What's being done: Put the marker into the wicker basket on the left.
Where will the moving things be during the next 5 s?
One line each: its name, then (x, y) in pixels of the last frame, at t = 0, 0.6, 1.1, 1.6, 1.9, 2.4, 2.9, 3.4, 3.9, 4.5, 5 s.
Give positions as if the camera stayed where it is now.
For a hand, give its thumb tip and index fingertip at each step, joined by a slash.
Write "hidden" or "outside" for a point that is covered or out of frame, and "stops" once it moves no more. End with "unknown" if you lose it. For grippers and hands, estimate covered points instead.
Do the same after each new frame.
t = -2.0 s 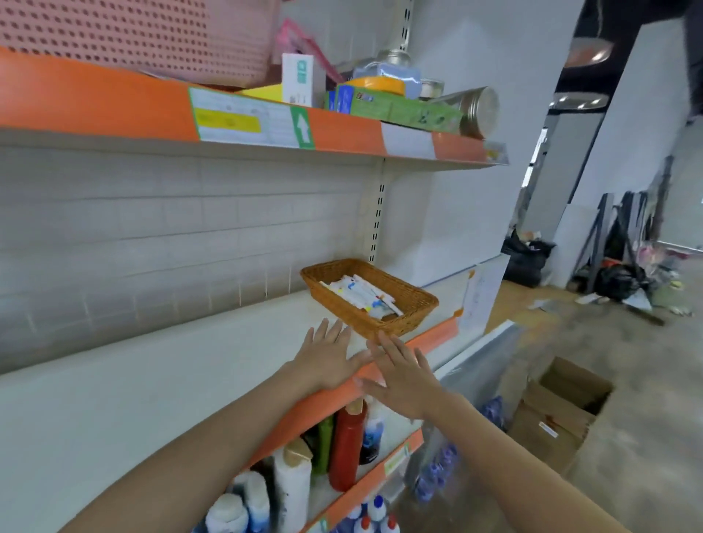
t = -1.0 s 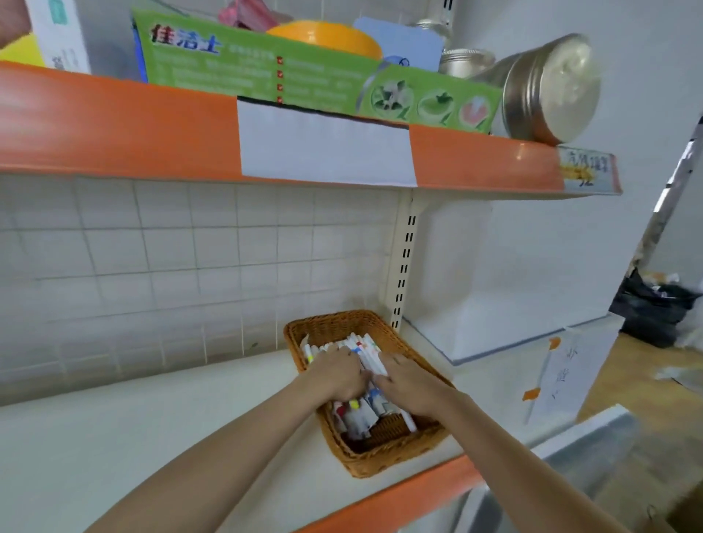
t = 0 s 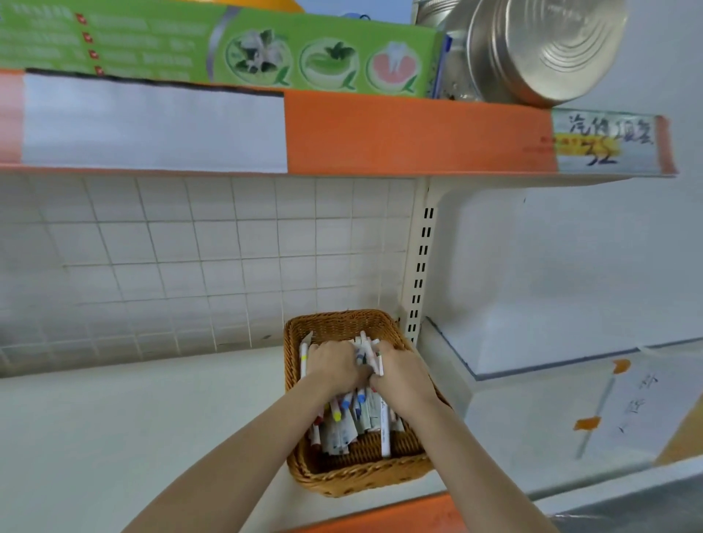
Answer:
white marker with blue band: hidden (311, 341) (87, 427) outside outside outside outside outside outside hidden hidden
white marker with orange band: (373, 358) (343, 352) (147, 440) outside outside outside outside outside outside hidden hidden
left hand: (369, 361)/(350, 371) (313, 342)/(303, 353) (79, 438)/(73, 437) outside outside outside outside outside outside outside outside
right hand: (373, 369)/(374, 345) (338, 353)/(338, 338) (130, 447)/(121, 413) outside outside outside outside outside outside outside outside

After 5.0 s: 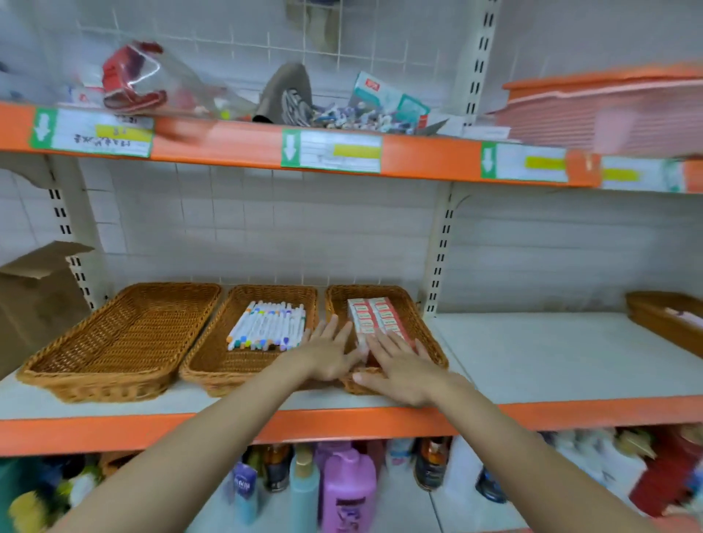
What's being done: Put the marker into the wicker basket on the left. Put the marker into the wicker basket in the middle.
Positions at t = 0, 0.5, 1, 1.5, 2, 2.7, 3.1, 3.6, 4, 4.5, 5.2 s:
white marker with pink band: hidden hidden hidden hidden hidden hidden hidden hidden outside outside (616, 334)
white marker with red band: hidden hidden hidden hidden hidden hidden hidden hidden hidden outside (637, 344)
left hand: (366, 349)/(349, 319) (500, 383)/(476, 345) (598, 366)/(574, 335) (677, 372)/(645, 342) outside outside/(691, 321) outside/(675, 309) outside/(679, 309) outside/(687, 312) outside/(698, 307) (619, 339)/(598, 348)
right hand: (355, 373)/(367, 331) (495, 417)/(502, 370) (593, 388)/(604, 356) (676, 392)/(681, 361) outside outside outside/(699, 309) outside/(691, 316) outside/(695, 321) outside (645, 345)/(628, 345)

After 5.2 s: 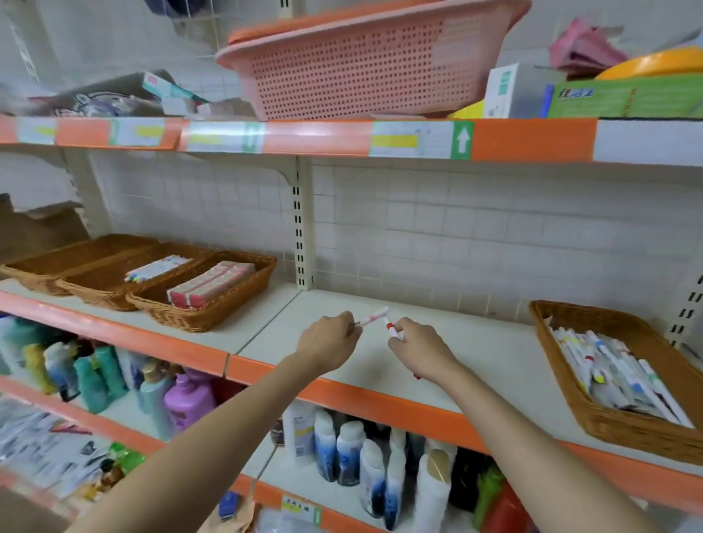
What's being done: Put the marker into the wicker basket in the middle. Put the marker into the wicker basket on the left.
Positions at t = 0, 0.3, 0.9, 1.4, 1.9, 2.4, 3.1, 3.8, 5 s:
white marker with pink band: (369, 320) (316, 310) (248, 262) (160, 254) (147, 253) (170, 259) hidden hidden hidden
white marker with red band: (397, 336) (346, 325) (267, 274) (183, 260) (172, 258) (174, 261) hidden hidden hidden
left hand: (358, 323)/(346, 330) (305, 312)/(298, 317) (240, 264)/(238, 269) (146, 258)/(145, 265) (139, 262)/(139, 266) (164, 266)/(170, 261) (175, 266)/(188, 257) (208, 330)/(231, 302) (484, 384)/(492, 349)
right hand: (395, 338)/(395, 337) (345, 327)/(345, 322) (264, 279)/(267, 282) (179, 264)/(182, 270) (169, 261)/(173, 261) (173, 262)/(181, 261) (150, 273)/(181, 257) (185, 349)/(232, 321) (490, 401)/(535, 379)

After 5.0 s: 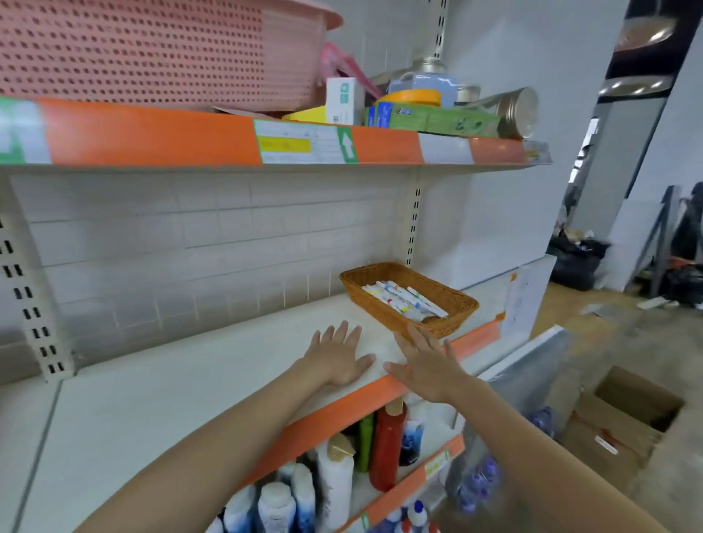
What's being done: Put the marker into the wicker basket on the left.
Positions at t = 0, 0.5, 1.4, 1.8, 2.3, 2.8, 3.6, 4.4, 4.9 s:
white marker with red band: hidden hidden hidden (399, 266) (327, 314) (156, 423) outside outside outside
white marker with pale pink band: hidden hidden hidden (407, 284) (359, 310) (208, 404) outside outside outside
left hand: (373, 352)/(357, 322) (435, 316)/(412, 296) (396, 292)/(387, 290) (403, 263)/(393, 261) (328, 321)/(321, 322) (155, 433)/(144, 418) outside outside outside
right hand: (384, 361)/(395, 328) (448, 324)/(445, 300) (416, 308)/(413, 304) (410, 284)/(401, 278) (365, 313)/(350, 306) (213, 411)/(201, 395) outside outside outside

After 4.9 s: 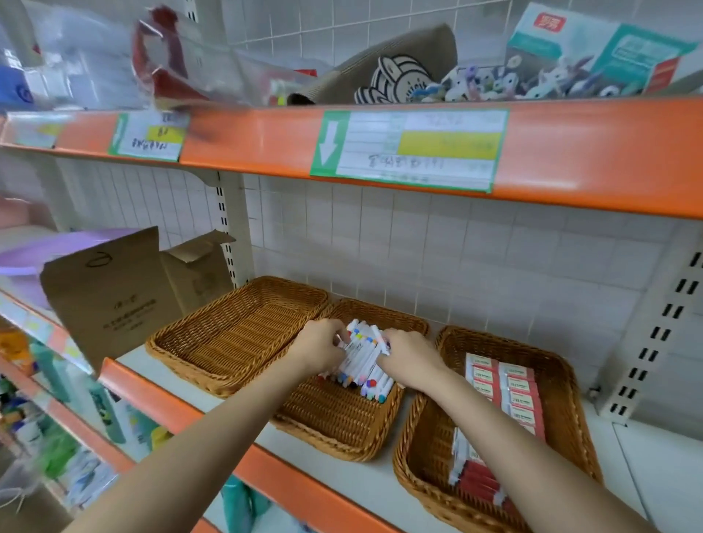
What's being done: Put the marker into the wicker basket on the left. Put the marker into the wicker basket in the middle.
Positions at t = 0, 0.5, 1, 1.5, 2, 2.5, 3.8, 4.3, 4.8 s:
white marker with pale pink band: (381, 342) (370, 334) hidden hidden hidden hidden hidden hidden hidden
left hand: (338, 350)/(348, 341) (335, 334)/(344, 341) (340, 338)/(346, 338) (404, 395)/(406, 354) outside/(585, 475) outside unknown
right hand: (380, 355)/(383, 355) (363, 344)/(375, 327) (362, 354)/(375, 338) (374, 414)/(413, 370) outside/(617, 530) outside unknown

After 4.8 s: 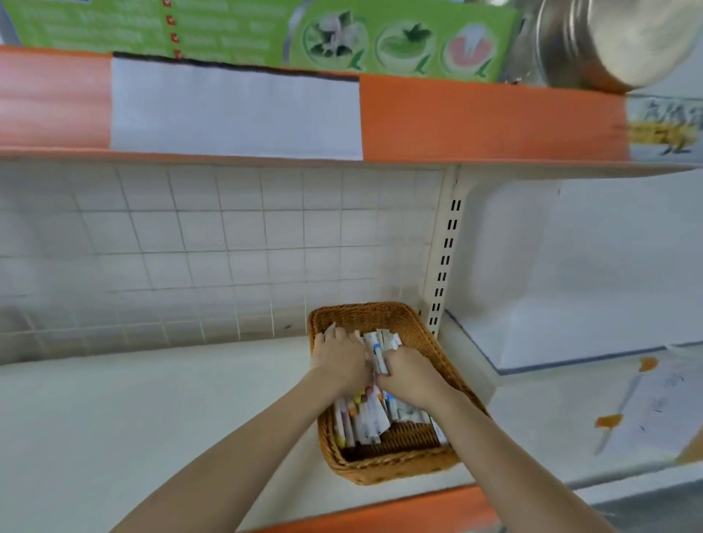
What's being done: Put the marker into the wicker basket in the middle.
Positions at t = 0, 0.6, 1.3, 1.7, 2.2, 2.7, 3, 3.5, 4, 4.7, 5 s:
white marker with yellow band: hidden (365, 323) (12, 416) outside outside outside outside outside outside hidden hidden
white marker with blue band: (380, 358) (380, 339) (66, 438) outside outside outside outside outside outside hidden hidden
left hand: (369, 355)/(346, 331) (361, 331)/(350, 332) outside outside outside outside outside outside outside outside outside
right hand: (380, 375)/(394, 379) (371, 344)/(385, 355) (47, 459)/(71, 435) outside outside outside outside outside outside outside outside

